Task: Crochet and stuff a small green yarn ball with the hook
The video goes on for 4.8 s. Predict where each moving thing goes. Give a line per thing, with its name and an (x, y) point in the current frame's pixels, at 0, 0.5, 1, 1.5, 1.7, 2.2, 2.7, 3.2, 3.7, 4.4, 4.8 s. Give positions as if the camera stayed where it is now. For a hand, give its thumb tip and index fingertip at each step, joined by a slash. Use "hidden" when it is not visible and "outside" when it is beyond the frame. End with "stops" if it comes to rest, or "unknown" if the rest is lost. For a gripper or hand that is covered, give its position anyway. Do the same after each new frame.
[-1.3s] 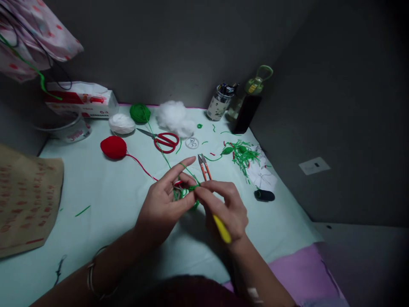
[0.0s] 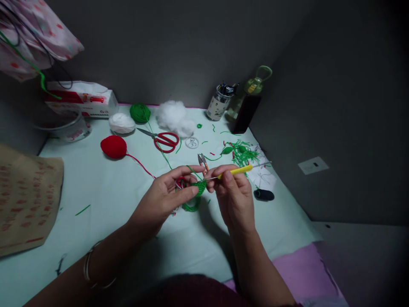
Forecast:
yellow-handled crochet hook: (236, 171) (221, 222) (237, 189) (235, 181) (236, 172) (246, 186) (249, 190) (239, 211) (238, 186) (232, 184) (370, 196)
small green crocheted ball in progress: (199, 188) (195, 189) (198, 185) (200, 189) (199, 188) (194, 187) (194, 188) (196, 189) (194, 186) (198, 187) (398, 259)
left hand: (200, 187)/(202, 169) (199, 185)/(198, 163) (201, 184)/(198, 161) (201, 186)/(206, 167) (200, 186)/(204, 168) (197, 185)/(199, 166) (197, 187)/(199, 167) (196, 183)/(201, 165) (201, 185)/(196, 159) (206, 187)/(200, 161) (149, 164)/(166, 151)
right hand: (226, 171)/(217, 176) (205, 196)/(195, 190) (208, 184)/(200, 179) (216, 178)/(207, 177) (225, 172)/(215, 175) (224, 184)/(211, 182) (224, 187)/(213, 184) (214, 191)/(202, 184) (215, 182)/(206, 181) (211, 178)/(204, 177) (307, 212)/(280, 205)

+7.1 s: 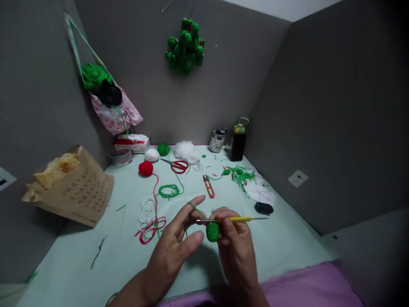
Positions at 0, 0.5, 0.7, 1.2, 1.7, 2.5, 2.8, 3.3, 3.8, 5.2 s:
yellow-handled crochet hook: (238, 219) (239, 236) (249, 238) (247, 256) (252, 245) (251, 238) (250, 230) (253, 282) (250, 270) (248, 239)
small green crocheted ball in progress: (213, 231) (208, 245) (211, 243) (212, 247) (214, 250) (213, 244) (209, 241) (203, 242) (207, 243) (207, 241)
left hand: (200, 230)/(202, 199) (213, 246)/(208, 214) (217, 247)/(212, 208) (214, 246)/(209, 209) (218, 253)/(212, 212) (217, 248)/(209, 209) (214, 240)/(208, 207) (206, 241)/(206, 214) (211, 241)/(207, 212) (213, 243)/(199, 203)
right hand: (224, 218)/(216, 220) (223, 231)/(216, 231) (228, 232)/(221, 232) (223, 243)/(217, 239) (230, 238)/(222, 238) (232, 234)/(225, 235) (237, 227)/(228, 234) (222, 258)/(210, 254) (224, 250)/(214, 244) (231, 236)/(223, 238)

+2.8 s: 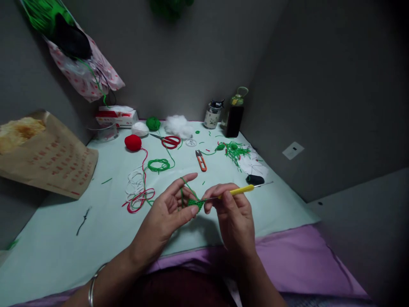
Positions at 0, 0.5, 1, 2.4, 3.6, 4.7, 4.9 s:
yellow-handled crochet hook: (239, 191) (237, 238) (235, 227) (236, 200) (233, 200) (241, 199) (243, 215)
left hand: (200, 203)/(196, 174) (192, 205)/(193, 180) (197, 203)/(196, 179) (199, 205)/(187, 171) (198, 206)/(183, 172) (195, 201)/(182, 170) (196, 202)/(180, 168)
right hand: (226, 190)/(216, 196) (207, 219)/(194, 215) (210, 212)/(199, 206) (218, 199)/(209, 200) (215, 195)/(207, 195) (221, 198)/(210, 200) (217, 208)/(205, 208)

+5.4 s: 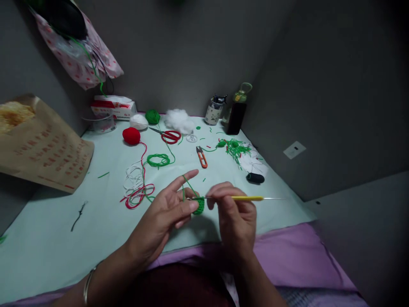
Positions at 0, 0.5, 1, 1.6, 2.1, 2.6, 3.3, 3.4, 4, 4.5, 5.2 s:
yellow-handled crochet hook: (245, 198) (248, 195) (238, 188) (248, 208) (218, 263) (243, 205) (240, 207) (241, 198) (249, 218) (237, 208) (237, 197)
left hand: (202, 199)/(198, 171) (201, 194)/(202, 174) (202, 202)/(198, 173) (197, 204)/(195, 173) (201, 207)/(197, 173) (202, 204)/(199, 175) (205, 205)/(204, 181) (201, 202)/(203, 182) (198, 204)/(198, 179) (199, 200)/(198, 178) (202, 205)/(202, 180)
right hand: (222, 196)/(211, 198) (224, 194)/(214, 197) (224, 187)/(214, 193) (221, 205)/(209, 206) (201, 223)/(192, 215) (221, 201)/(211, 204) (216, 198)/(209, 199) (219, 196)/(212, 197) (218, 209)/(205, 207) (214, 200)/(204, 200) (214, 195)/(207, 196)

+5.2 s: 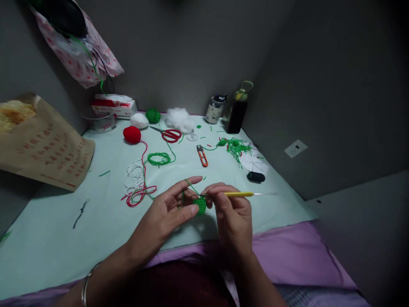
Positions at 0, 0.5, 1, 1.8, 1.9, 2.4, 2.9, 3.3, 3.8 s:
yellow-handled crochet hook: (238, 194) (244, 194) (217, 256) (243, 199) (242, 189) (206, 169) (163, 142) (174, 166) (181, 180)
small green crocheted ball in progress: (200, 205) (194, 203) (195, 200) (195, 205) (192, 209) (180, 188) (140, 158) (149, 175) (155, 183)
left hand: (203, 203)/(202, 178) (200, 205)/(200, 178) (199, 201)/(196, 173) (200, 201)/(201, 172) (197, 206)/(204, 178) (184, 170)/(192, 164) (146, 146)/(151, 143) (159, 162)/(165, 164) (165, 171)/(171, 174)
right hand: (215, 193)/(207, 194) (223, 195)/(212, 200) (200, 217)/(188, 208) (219, 195)/(211, 196) (224, 188)/(216, 193) (190, 176)/(184, 173) (154, 179)/(147, 175) (189, 147)/(190, 148) (188, 144)/(193, 158)

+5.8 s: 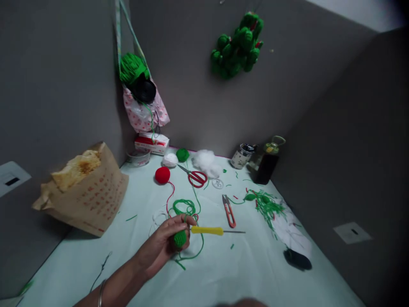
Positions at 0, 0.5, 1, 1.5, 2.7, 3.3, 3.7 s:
yellow-handled crochet hook: (208, 230) (207, 227) (204, 232) (231, 238) (287, 246) (255, 227) (222, 182)
small green crocheted ball in progress: (180, 239) (180, 237) (192, 246) (206, 257) (242, 246) (228, 228) (200, 193)
left hand: (190, 221)/(194, 223) (189, 220)/(193, 223) (186, 221)/(187, 231) (209, 233)/(207, 240) (248, 245)/(235, 212) (230, 206)/(229, 203) (205, 175)/(198, 172)

